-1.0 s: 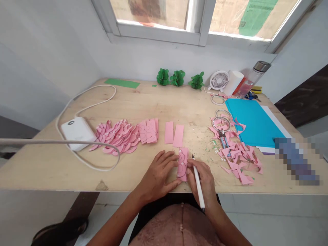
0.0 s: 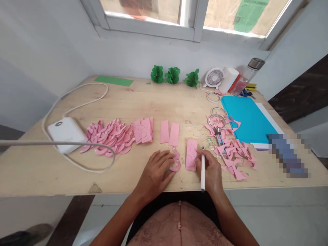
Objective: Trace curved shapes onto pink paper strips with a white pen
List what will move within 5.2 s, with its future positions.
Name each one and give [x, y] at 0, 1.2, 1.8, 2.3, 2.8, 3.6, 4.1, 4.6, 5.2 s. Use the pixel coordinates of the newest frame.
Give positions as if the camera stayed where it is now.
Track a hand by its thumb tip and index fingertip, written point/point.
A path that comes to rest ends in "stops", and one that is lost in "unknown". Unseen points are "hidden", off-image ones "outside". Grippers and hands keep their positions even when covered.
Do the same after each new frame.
white pen: [203, 170] [197, 161] [193, 165] [187, 161] [188, 137] [191, 137] [187, 136] [188, 136] [183, 139]
curved pink paper template: [176, 160] [179, 162] [179, 162] [179, 153] [181, 135] [183, 133] [180, 131] stops
pink paper strip with traced curves: [192, 154] [192, 132] [192, 128] stops
left hand: [171, 170]/[175, 166] [168, 161]/[172, 161] [167, 151]/[171, 154] [169, 145]/[171, 148] [172, 136]/[173, 131] [175, 131]/[173, 129] [172, 128]/[175, 126] stops
right hand: [198, 160]/[196, 154] [190, 150]/[186, 145] [188, 154]/[183, 149] [182, 149]/[178, 145] [184, 129]/[183, 126] [186, 128]/[186, 124] [184, 129]/[183, 124] [186, 129]/[184, 123] [181, 133]/[178, 125]

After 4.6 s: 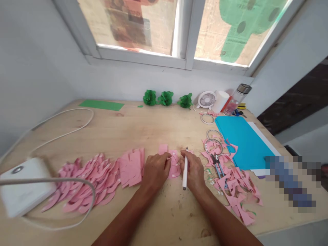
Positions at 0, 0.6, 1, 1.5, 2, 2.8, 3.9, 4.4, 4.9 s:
white pen: [186, 169] [180, 173] [178, 174] [178, 176] [177, 177] [181, 175] [178, 176] stops
left hand: [167, 159]/[170, 159] [167, 159]/[169, 158] [167, 159]/[168, 158] [168, 158]/[169, 157] [165, 157]/[167, 154] [164, 157]/[168, 152] [166, 163]/[172, 152] [166, 165]/[173, 155] [167, 165]/[173, 159]
right hand: [183, 161]/[180, 153] [178, 166]/[174, 156] [175, 167]/[172, 158] [174, 167]/[171, 160] [174, 167]/[170, 162] [181, 166]/[176, 159] [181, 169]/[174, 161] stops

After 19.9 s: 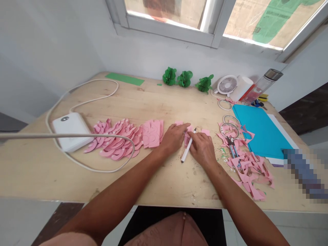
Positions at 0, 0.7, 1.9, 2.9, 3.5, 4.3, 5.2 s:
left hand: [183, 134]/[191, 126] [182, 135]/[190, 126] [182, 132]/[189, 124] [184, 134]/[189, 126] [183, 134]/[189, 126] [186, 137]/[188, 137] [186, 141]/[187, 138]

